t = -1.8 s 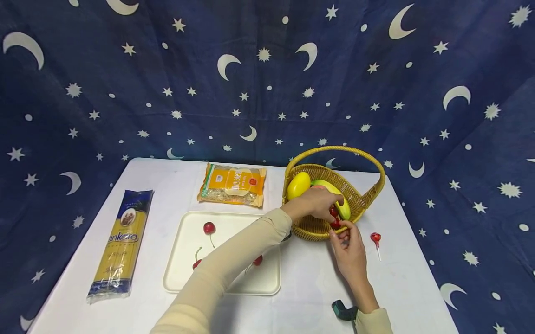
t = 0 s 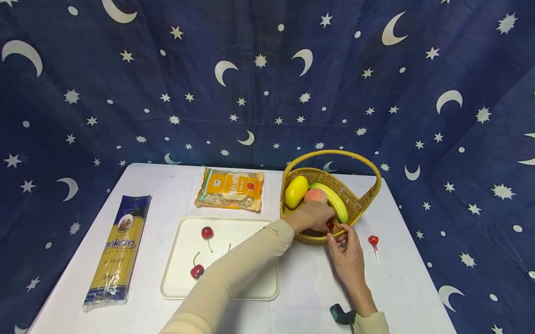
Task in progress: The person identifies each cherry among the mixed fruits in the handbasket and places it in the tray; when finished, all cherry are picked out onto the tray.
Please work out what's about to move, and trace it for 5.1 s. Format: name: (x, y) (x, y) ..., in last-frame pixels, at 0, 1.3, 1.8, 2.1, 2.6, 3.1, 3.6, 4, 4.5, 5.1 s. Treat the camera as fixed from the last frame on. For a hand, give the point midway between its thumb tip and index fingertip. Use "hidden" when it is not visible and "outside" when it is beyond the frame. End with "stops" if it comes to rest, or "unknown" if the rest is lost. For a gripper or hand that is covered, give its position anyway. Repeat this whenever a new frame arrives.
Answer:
red cherry: (330, 225) (297, 209) (259, 207) (237, 210) (225, 220) (227, 228) (226, 231) (227, 234) stops
left hand: (331, 229) (303, 212) (265, 210) (243, 213) (230, 221) (232, 231) (231, 235) (231, 237) (231, 237) (234, 231)

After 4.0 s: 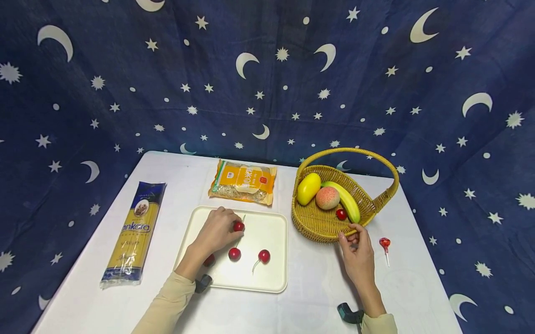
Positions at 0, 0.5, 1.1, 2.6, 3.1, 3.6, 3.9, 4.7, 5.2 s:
red cherry: (341, 214) (341, 214) (341, 214) (341, 214) (341, 214) hidden hidden (346, 209) (339, 198)
left hand: (243, 230) (243, 229) (246, 224) (349, 206) (351, 211) (344, 218) (342, 220) (348, 213) (346, 201)

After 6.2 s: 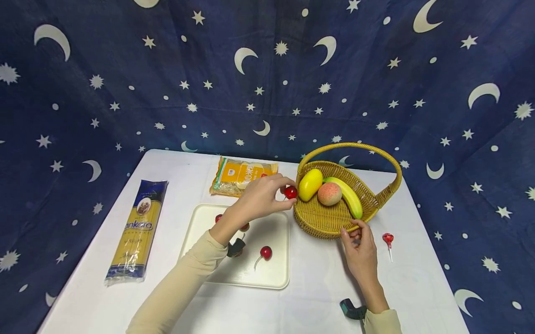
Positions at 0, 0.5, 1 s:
red cherry: (291, 192) (276, 196) (271, 207)
left hand: (296, 196) (281, 200) (275, 210)

